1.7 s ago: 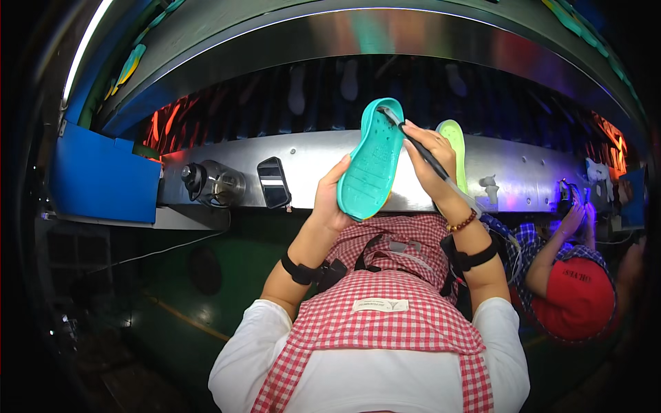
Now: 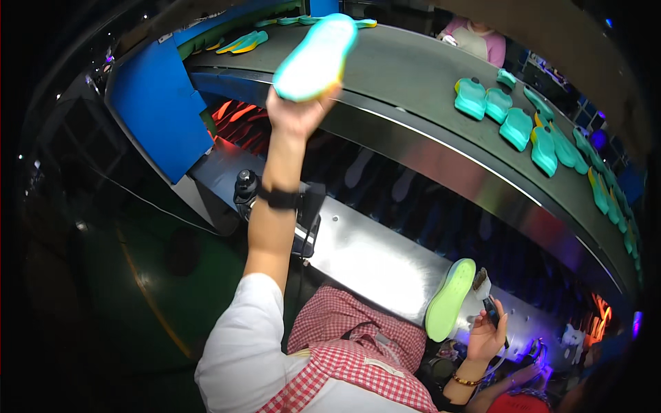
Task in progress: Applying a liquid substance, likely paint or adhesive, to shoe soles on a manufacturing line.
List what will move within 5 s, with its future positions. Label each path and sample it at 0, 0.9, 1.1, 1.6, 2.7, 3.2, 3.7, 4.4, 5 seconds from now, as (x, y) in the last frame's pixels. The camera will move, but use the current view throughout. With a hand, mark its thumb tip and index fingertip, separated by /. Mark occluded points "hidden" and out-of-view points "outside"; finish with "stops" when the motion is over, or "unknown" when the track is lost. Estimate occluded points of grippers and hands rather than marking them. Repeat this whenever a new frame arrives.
black-handled glue brush: (490, 305) (482, 306) (475, 298) (462, 282) (453, 314) (444, 331) (454, 320) (454, 341) (452, 312)
teal and yellow shoe sole: (315, 59) (295, 52) stops
teal and yellow shoe sole: (470, 98) (439, 140) (404, 181) (423, 288) (405, 254) (407, 239) (447, 256) (433, 298) (408, 274)
left hand: (285, 86)/(321, 73) (418, 138)/(420, 129) (377, 188)/(410, 192) (402, 256)/(442, 274) (372, 222)/(425, 236) (359, 206)/(426, 217) (401, 243)/(431, 252) (419, 273)/(424, 286) (378, 229)/(429, 244)
right hand: (507, 314)/(499, 299) (481, 309)/(485, 299) (475, 302)/(477, 291) (454, 282)/(456, 272) (437, 324)/(440, 312) (435, 335)/(436, 322) (439, 325)/(440, 312) (456, 345)/(452, 336) (444, 317)/(447, 303)

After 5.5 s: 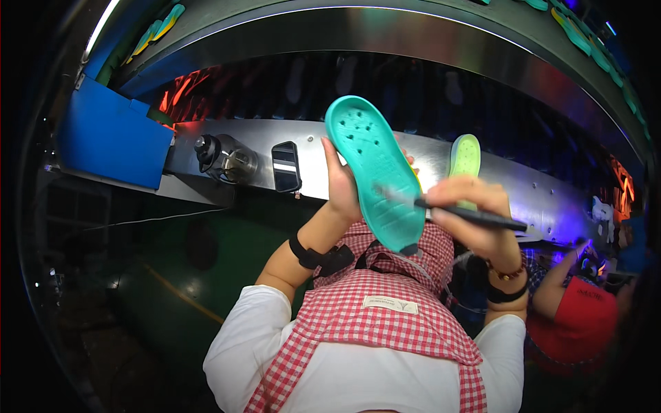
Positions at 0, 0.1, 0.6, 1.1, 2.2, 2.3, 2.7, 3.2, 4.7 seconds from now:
black-handled glue brush: (449, 209) (430, 207) (446, 205) (436, 204) (465, 230) (468, 205) (426, 214) (418, 229) (417, 174)
teal and yellow shoe sole: (376, 173) (379, 170) (363, 136) (392, 107) (403, 185) (405, 182) (417, 170) (420, 180) (382, 169)
left hand: (318, 137)/(391, 134) (321, 134)/(396, 130) (300, 109)/(373, 94) (341, 120)/(392, 108) (388, 156)/(407, 163) (382, 154)/(401, 162) (377, 147)/(412, 158) (381, 161)/(413, 171) (370, 157)/(395, 161)
right hand: (430, 226)/(427, 212) (420, 220)/(416, 204) (446, 217)/(441, 202) (431, 210)/(424, 194) (461, 229)/(448, 220) (463, 220)/(453, 207) (429, 225)/(419, 209) (425, 234)/(420, 226) (415, 180)/(414, 164)

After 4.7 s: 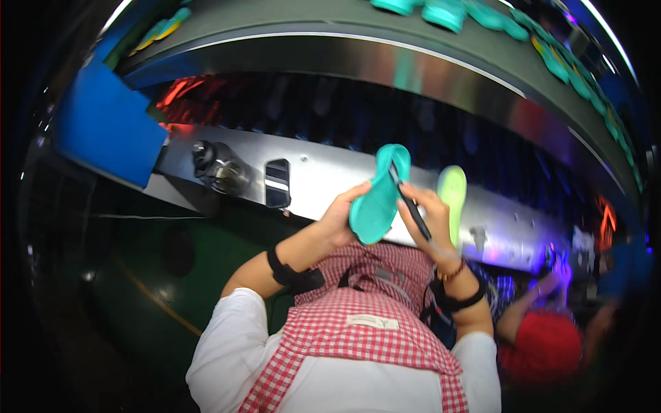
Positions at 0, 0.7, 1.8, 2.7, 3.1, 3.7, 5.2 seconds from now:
black-handled glue brush: (409, 201) (490, 214) (449, 204) (442, 213) (450, 201) (432, 219) (455, 235)
teal and yellow shoe sole: (379, 194) (209, 4) stops
teal and yellow shoe sole: (396, 4) (396, 4) (355, 182) (387, 198) (403, 191) (396, 183) (385, 149)
left hand: (367, 182)/(389, 188) outside (352, 199)/(370, 179) (356, 170)/(404, 179) (364, 162)/(415, 168) (351, 155)/(406, 161) (332, 132)/(405, 129)
right hand: (407, 207)/(407, 192) (495, 220)/(493, 206) (452, 208)/(449, 196) (430, 221)/(428, 208) (436, 211)/(435, 194) (428, 227)/(425, 212) (443, 242)/(445, 227)

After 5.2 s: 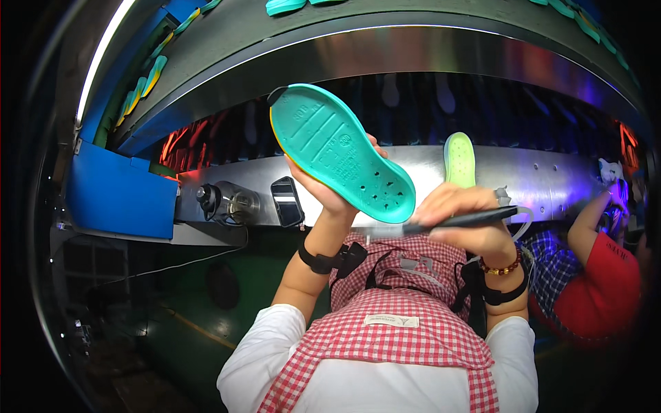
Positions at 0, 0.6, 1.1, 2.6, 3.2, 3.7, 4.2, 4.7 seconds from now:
black-handled glue brush: (439, 223) (443, 207) (434, 190) (445, 219) (429, 220) (448, 212) (435, 214) (440, 210)
teal and yellow shoe sole: (339, 153) (337, 146) (401, 114) (393, 193) (389, 187) (371, 165) (383, 142) (385, 127)
left hand: (287, 153)/(354, 124) (274, 154)/(341, 116) (333, 151)/(384, 130) (339, 160)/(400, 157) (336, 163)/(396, 150) (318, 151)/(374, 130) (334, 163)/(387, 139) (340, 147)/(392, 131)
right hand: (429, 233)/(424, 217) (434, 236)/(426, 217) (433, 200)/(428, 184) (443, 226)/(438, 211) (419, 233)/(412, 217) (439, 237)/(430, 218) (433, 219)/(425, 203) (434, 220)/(425, 204)

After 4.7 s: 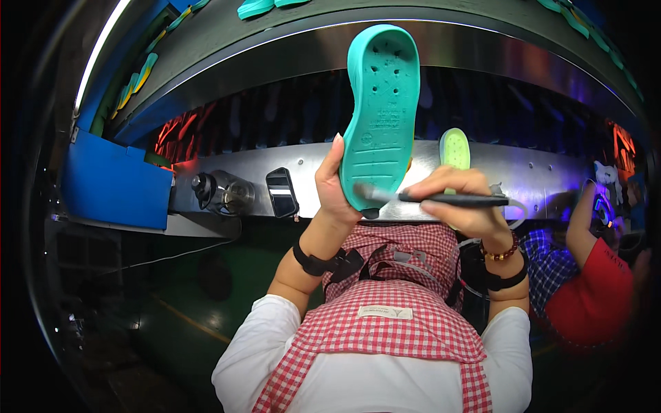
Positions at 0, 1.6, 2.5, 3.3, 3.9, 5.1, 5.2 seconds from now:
black-handled glue brush: (432, 197) (427, 210) (448, 185) (481, 184) (506, 194) (493, 185) (493, 183)
teal and yellow shoe sole: (380, 119) (404, 180) (334, 139) (167, 47) stops
teal and yellow shoe sole: (256, 7) (256, 7) (256, 7) outside outside (309, 41) (318, 55)
left hand: (335, 135)/(386, 121) (372, 166)/(396, 170) (300, 152)/(328, 135) (281, 6)/(254, 15) outside (256, 61)/(258, 51) (287, 102)/(302, 87)
right hand: (426, 207)/(418, 192) (427, 221)/(415, 209) (454, 189)/(444, 174) (489, 185)/(483, 176) (511, 196)/(507, 188) (491, 192)/(489, 178) (489, 187)/(488, 172)

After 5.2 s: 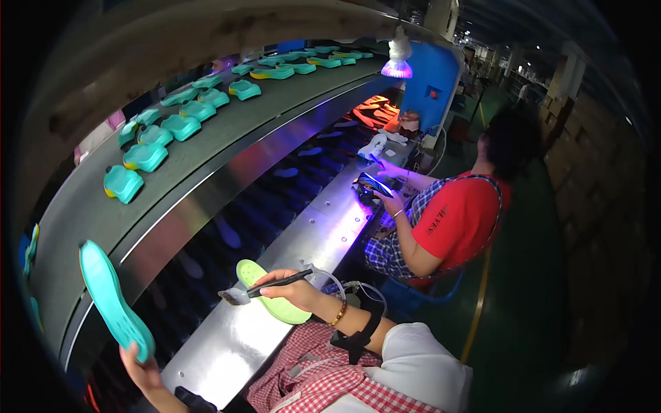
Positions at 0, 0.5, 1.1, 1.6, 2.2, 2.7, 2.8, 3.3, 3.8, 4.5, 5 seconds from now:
black-handled glue brush: (265, 287) (250, 317) (238, 305) (260, 336) (238, 324) (245, 348) (235, 323) (261, 346) (261, 358) (260, 354) (267, 360)
teal and yellow shoe sole: (115, 300) (224, 340) (243, 346) (222, 347) (236, 349) (231, 348) (229, 346) (212, 344) (175, 369) (183, 327) (234, 345)
left hand: (126, 347)/(126, 329) (189, 346)/(206, 322) (207, 347)/(230, 317) (190, 351)/(202, 328) (197, 350)/(213, 326) (190, 354)/(205, 329) (187, 350)/(205, 327) (179, 345)/(200, 313) (152, 388)/(160, 337) (180, 361)/(192, 332) (210, 353)/(233, 342)
right hand: (264, 293)/(256, 285) (251, 325)/(241, 318) (237, 310)/(229, 305) (263, 353)/(254, 350) (232, 336)/(224, 329) (240, 358)/(229, 353) (233, 345)/(223, 340) (258, 348)/(245, 344) (266, 358)/(252, 358) (261, 359)/(248, 357) (277, 363)/(263, 367)

